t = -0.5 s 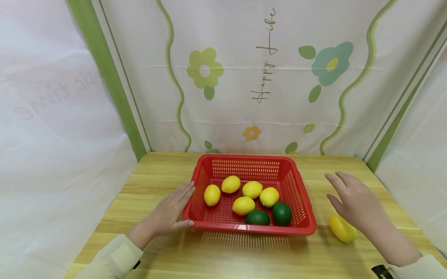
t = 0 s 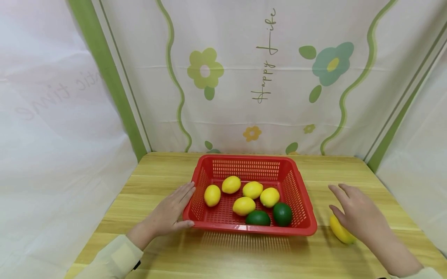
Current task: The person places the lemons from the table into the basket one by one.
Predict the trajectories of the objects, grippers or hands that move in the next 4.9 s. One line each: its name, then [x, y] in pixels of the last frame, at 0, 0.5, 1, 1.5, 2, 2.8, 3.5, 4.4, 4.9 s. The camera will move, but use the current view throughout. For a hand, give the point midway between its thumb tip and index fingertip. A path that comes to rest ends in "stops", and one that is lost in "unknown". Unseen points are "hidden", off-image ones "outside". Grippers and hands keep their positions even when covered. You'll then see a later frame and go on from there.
yellow lemon: [343, 229] [343, 229] [343, 229] [341, 226] [340, 225] [340, 222] [340, 219] [342, 192] [344, 181]
right hand: [334, 198] [330, 207] [335, 220] [334, 224] [334, 226] unknown

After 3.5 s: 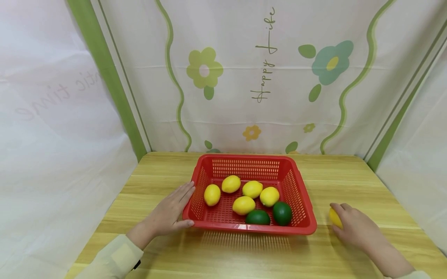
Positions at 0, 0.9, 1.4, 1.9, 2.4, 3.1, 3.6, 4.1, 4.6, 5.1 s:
yellow lemon: [339, 219] [341, 191] [343, 180] [339, 174] [329, 169] [310, 164] [298, 164] [291, 166] [286, 169] [283, 173]
right hand: [334, 219] [336, 188] [339, 180] [335, 173] [324, 167] [305, 163] [293, 162] [287, 166] [282, 169] [278, 174]

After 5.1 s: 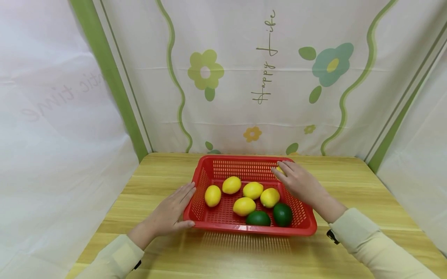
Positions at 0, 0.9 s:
yellow lemon: [284, 174] [279, 193]

